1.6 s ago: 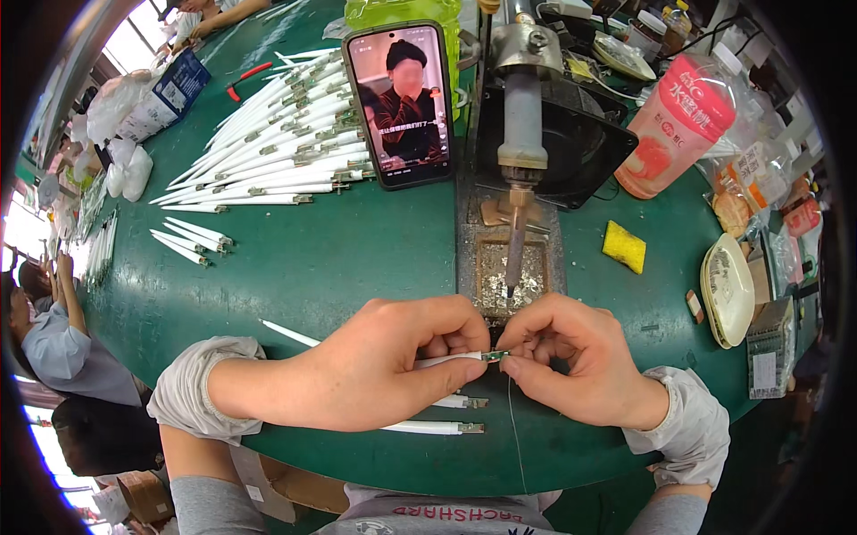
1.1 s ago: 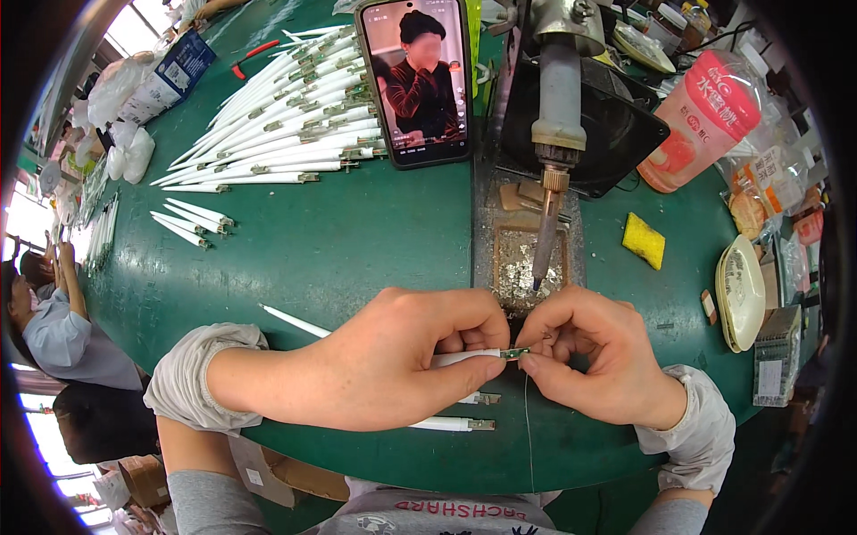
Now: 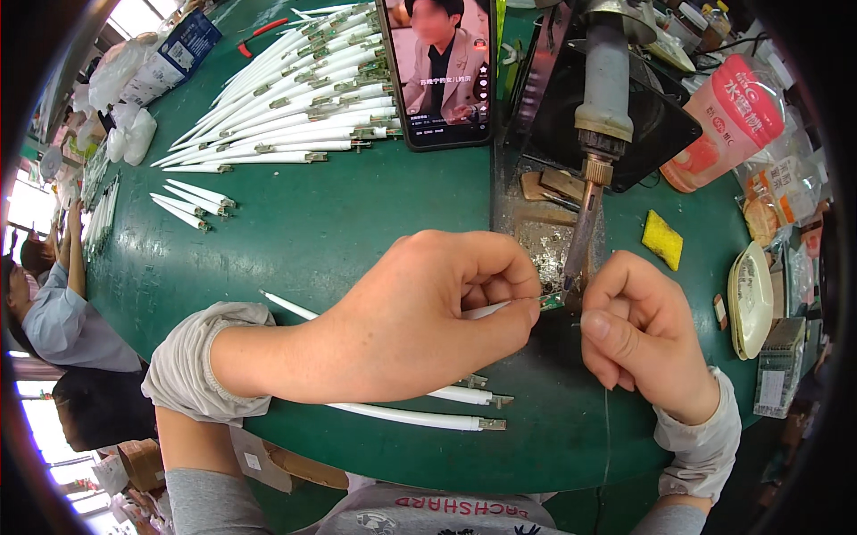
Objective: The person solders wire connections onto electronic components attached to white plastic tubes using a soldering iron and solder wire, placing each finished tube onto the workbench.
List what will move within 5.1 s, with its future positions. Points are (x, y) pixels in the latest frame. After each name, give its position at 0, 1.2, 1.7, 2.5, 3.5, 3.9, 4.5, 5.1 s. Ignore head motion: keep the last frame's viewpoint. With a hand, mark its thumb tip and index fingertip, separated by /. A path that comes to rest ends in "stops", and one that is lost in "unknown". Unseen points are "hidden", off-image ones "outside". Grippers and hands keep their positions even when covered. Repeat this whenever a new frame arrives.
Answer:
thin solder wire: (607, 404) (562, 386) (559, 384) (563, 382) (563, 390) (553, 403) (547, 404) (549, 397)
white tube with circuit board: (442, 321) (447, 315) (439, 306) (399, 348) (373, 366) (373, 366) (373, 366) hidden
white tube with circuit board: (179, 213) (179, 213) (179, 213) (179, 213) (294, 191) (306, 207) (405, 347) (413, 352)
white tube with circuit board: (195, 201) (195, 201) (195, 201) (195, 201) (295, 203) (321, 186) stops
white tube with circuit board: (201, 191) (201, 191) (201, 191) (201, 191) (302, 196) (330, 175) stops
left hand: (518, 320)/(520, 308) (534, 315)/(534, 303) (532, 308)/(530, 295) (489, 374)/(495, 355) (317, 209)/(324, 187) (349, 223)/(357, 190) (516, 368)/(515, 338) (520, 360)/(519, 343)
right hand: (582, 328)/(591, 329) (588, 311)/(597, 295) (588, 307)/(595, 291) (580, 300)/(587, 290) (562, 311)/(570, 306) (542, 348)/(549, 333) (561, 349)/(557, 327) (554, 341)/(554, 323)

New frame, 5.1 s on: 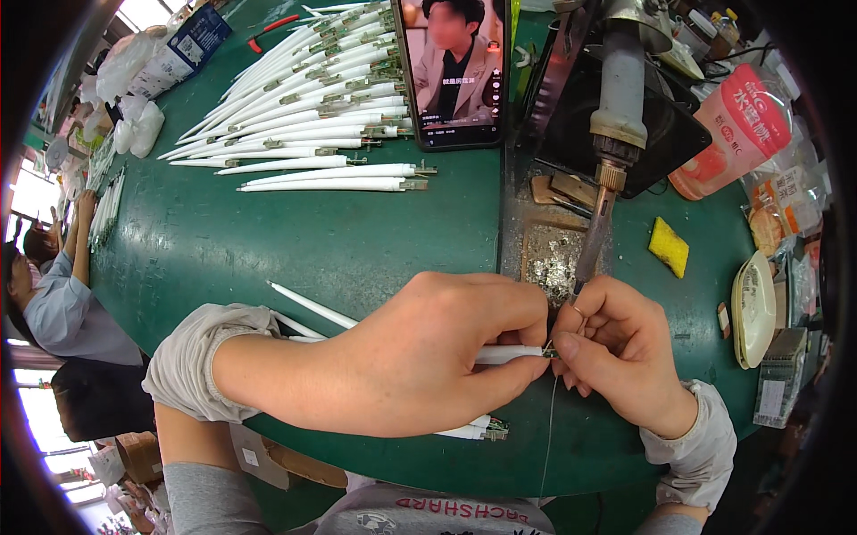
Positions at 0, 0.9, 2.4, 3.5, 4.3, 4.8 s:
thin solder wire: (553, 401) (561, 386) (560, 388) (564, 422) (561, 391) (558, 383)
white tube with circuit board: (422, 353) (420, 323) (437, 318) (416, 339) (441, 326) (446, 316)
left hand: (526, 363)/(525, 346) (531, 331)/(525, 321) (542, 325)/(531, 312) (523, 355)/(529, 336) (533, 335)/(529, 320) (545, 319)/(540, 308)
right hand: (560, 345)/(561, 327) (572, 321)/(582, 294) (589, 322)/(606, 308) (560, 349)/(564, 329) (588, 329)/(600, 309) (591, 320)/(604, 302)

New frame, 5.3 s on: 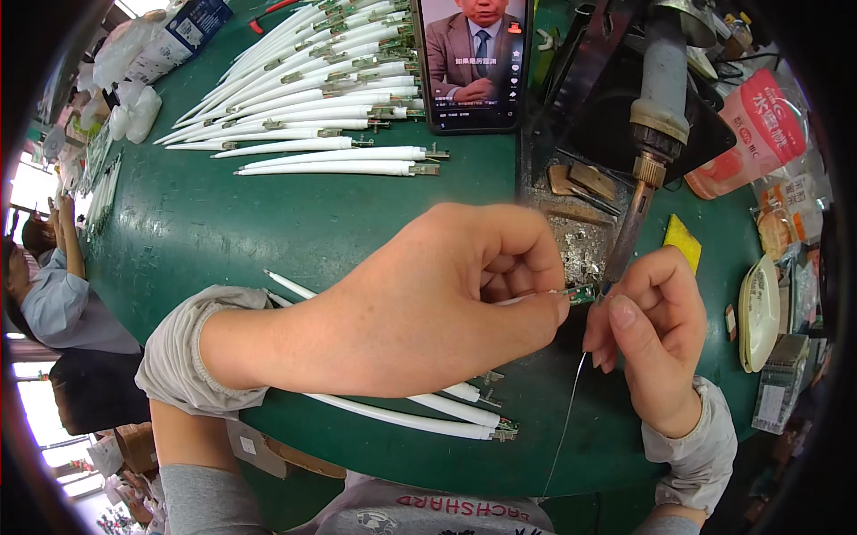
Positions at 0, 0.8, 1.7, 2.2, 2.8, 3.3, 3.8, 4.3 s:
thin solder wire: (577, 379) (595, 391) (590, 386) (589, 391) (551, 400) (552, 397) (563, 385) (584, 382)
white tube with circuit board: (458, 310) (458, 321) (437, 329) (431, 329) hidden hidden hidden hidden
white tube with circuit board: (336, 167) (336, 167) (336, 167) (336, 167) (426, 314) (440, 337) (449, 319) (457, 306)
left hand: (546, 315)/(543, 307) (548, 333)/(550, 318) (537, 350)/(533, 336) (458, 271)/(460, 247) (493, 342)/(509, 316) (534, 357)/(526, 349) (545, 337)/(538, 329) (561, 317)/(554, 306)
right hand: (617, 306)/(626, 293) (630, 294)/(635, 295) (614, 303)/(623, 298) (606, 310)/(618, 305) (569, 353)/(574, 315) (569, 356)/(575, 330) (620, 312)/(615, 292) (606, 321)/(630, 303)

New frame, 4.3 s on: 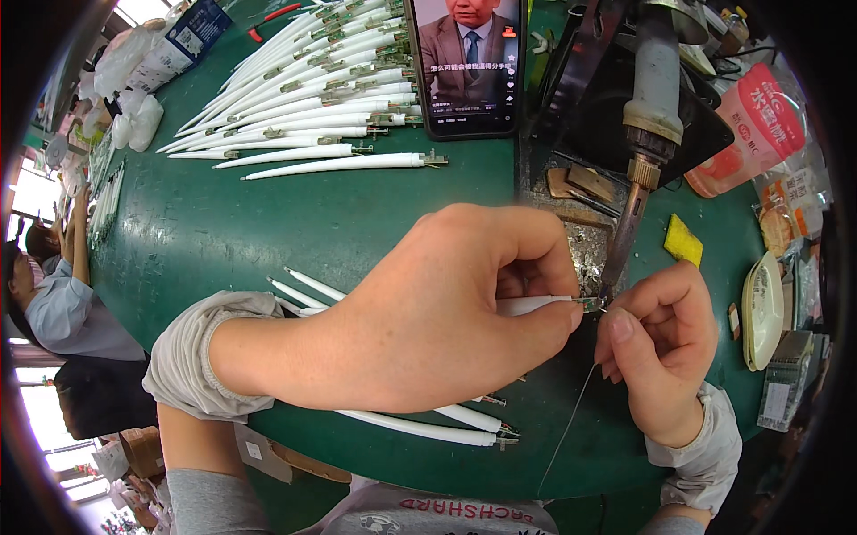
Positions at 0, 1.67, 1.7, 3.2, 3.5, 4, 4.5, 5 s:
thin solder wire: (585, 385) (583, 378) (583, 378) (570, 386) (568, 389) (569, 389) (595, 402) (557, 404)
white tube with circuit board: (455, 312) (458, 308) (458, 308) (436, 338) (431, 341) (405, 358) (411, 350) hidden
white tube with circuit board: (344, 162) (344, 162) (344, 162) (344, 162) (344, 162) (344, 162) (338, 180) (430, 337)
left hand: (561, 321)/(554, 310) (549, 318)/(548, 302) (549, 320)/(548, 303) (535, 358)/(537, 342) (535, 367)/(537, 352) (505, 393)/(516, 374) (414, 193)/(416, 185) (527, 367)/(537, 338)
right hand: (607, 324)/(631, 306) (615, 315)/(629, 294) (615, 314)/(629, 295) (592, 319)/(613, 297) (591, 318)/(609, 301) (586, 319)/(606, 303) (601, 316)/(613, 309) (566, 361)/(572, 328)

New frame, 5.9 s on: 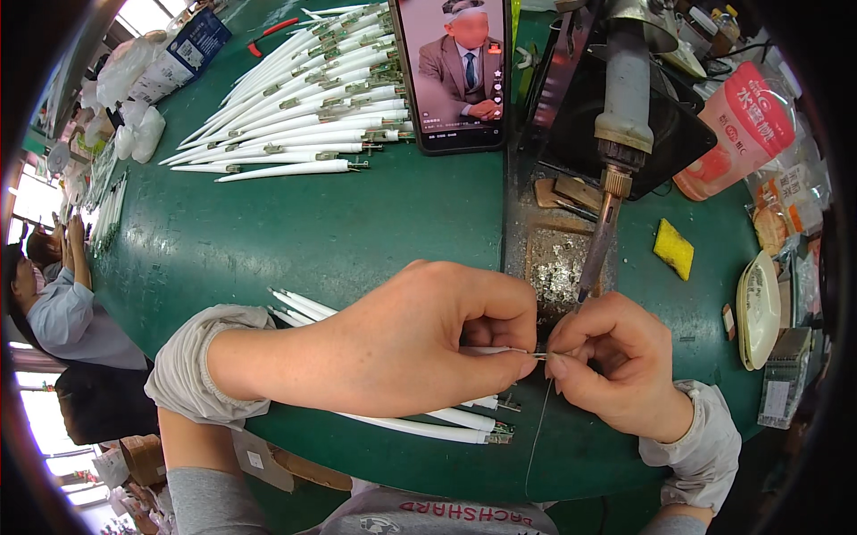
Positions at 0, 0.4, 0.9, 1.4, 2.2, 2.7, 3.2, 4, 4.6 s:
thin solder wire: (545, 407) (551, 400) (555, 392) (573, 394) (584, 399) (571, 420) (581, 416) (564, 384) (565, 381)
white tube with circuit board: (415, 348) (428, 346) (445, 332) (455, 324) (449, 330) (440, 343) (444, 331) (453, 317) (451, 313)
left hand: (517, 371)/(517, 363) (520, 369)/(519, 359) (524, 337)/(528, 328) (539, 326)/(542, 316) (530, 338)/(537, 327) (529, 356)/(533, 335) (527, 347)/(530, 329) (550, 312)/(549, 311) (540, 313)/(537, 315)
right hand: (546, 364)/(558, 345) (551, 359)/(562, 337) (593, 319)/(595, 303) (591, 333)/(616, 317) (587, 342)/(615, 309) (566, 347)/(571, 336) (573, 365)/(596, 336) (594, 325)/(603, 305) (598, 321)/(608, 301)

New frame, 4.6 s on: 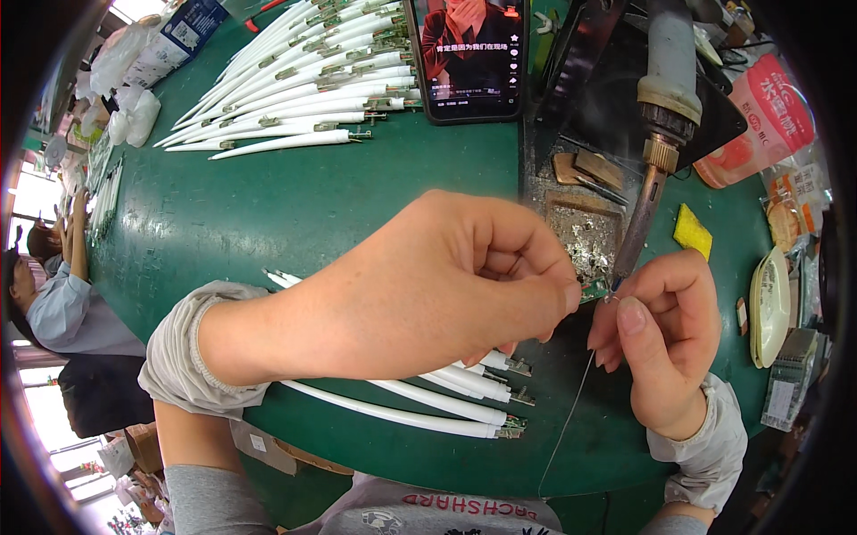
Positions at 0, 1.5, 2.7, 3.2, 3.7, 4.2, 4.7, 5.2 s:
thin solder wire: (584, 377) hidden (585, 420) (578, 421) (578, 419) (578, 416) (586, 406) (604, 397)
white tube with circuit board: (466, 304) (414, 315) hidden hidden hidden hidden hidden hidden
white tube with circuit board: (288, 140) (288, 140) (437, 369) (427, 369) (434, 371) (439, 369) (445, 367) (454, 325)
left hand: (561, 301)/(557, 303) (513, 331)/(514, 317) (526, 368)/(530, 344) (544, 382)/(535, 367) (545, 383)/(539, 364) (538, 378)/(537, 360) (541, 374)/(541, 351) (545, 320)/(545, 309)

